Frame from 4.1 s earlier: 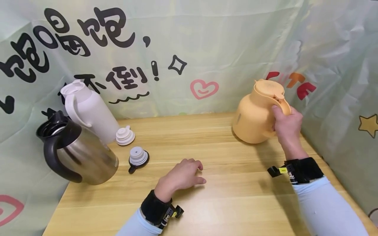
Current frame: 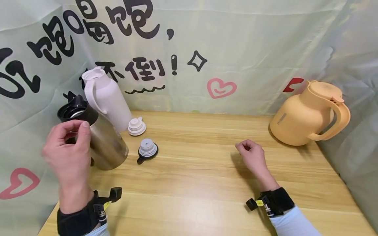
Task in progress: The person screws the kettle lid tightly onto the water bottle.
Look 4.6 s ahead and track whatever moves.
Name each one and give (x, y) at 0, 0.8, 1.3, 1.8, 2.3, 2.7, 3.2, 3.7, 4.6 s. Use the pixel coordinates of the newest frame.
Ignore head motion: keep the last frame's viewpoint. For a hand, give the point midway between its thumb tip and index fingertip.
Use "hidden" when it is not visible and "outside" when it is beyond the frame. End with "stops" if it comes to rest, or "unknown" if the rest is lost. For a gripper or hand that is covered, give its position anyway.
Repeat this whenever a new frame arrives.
steel thermos jug with black handle: (100, 136) (97, 136) (99, 133) (103, 138) (115, 142) (129, 142) (162, 143) (193, 139) (216, 124)
left hand: (83, 123) (80, 136) (79, 135) (83, 140) (103, 141) (122, 142) (155, 143) (184, 137) (209, 115)

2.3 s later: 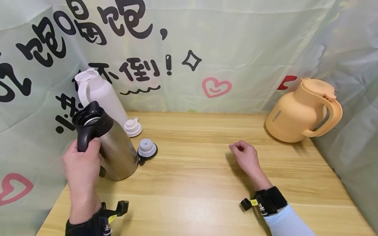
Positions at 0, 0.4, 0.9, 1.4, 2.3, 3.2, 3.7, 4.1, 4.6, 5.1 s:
steel thermos jug with black handle: (110, 144) (124, 143) (158, 144) (189, 139) (212, 124) stops
black and grey screw lid: (147, 149) (147, 149) (147, 149) (147, 149) (147, 149) (147, 149) (147, 149) (170, 137) (171, 136) (169, 140)
left hand: (98, 143) (117, 144) (150, 144) (180, 137) (204, 114) (204, 111) (170, 118) (168, 136) (174, 139) (172, 144)

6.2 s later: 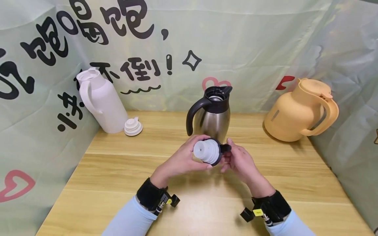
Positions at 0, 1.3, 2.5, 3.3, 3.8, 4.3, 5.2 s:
steel thermos jug with black handle: (213, 118) (213, 118) (212, 125) stops
black and grey screw lid: (209, 151) (241, 117) (226, 80) (215, 85) (209, 86) (209, 87) (208, 89)
left hand: (214, 153) (190, 119) (203, 126) stops
right hand: (226, 146) (253, 113) (233, 77) (220, 87) (217, 88) (218, 90) (216, 92)

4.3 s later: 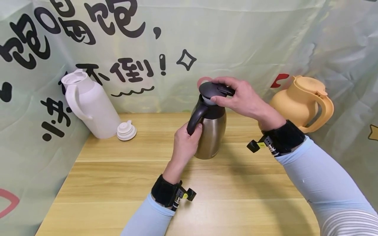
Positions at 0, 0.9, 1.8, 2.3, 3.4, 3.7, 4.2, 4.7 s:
right hand: (215, 91) (214, 93) (210, 92) (208, 90) (216, 94) (214, 96) (213, 95) (211, 94)

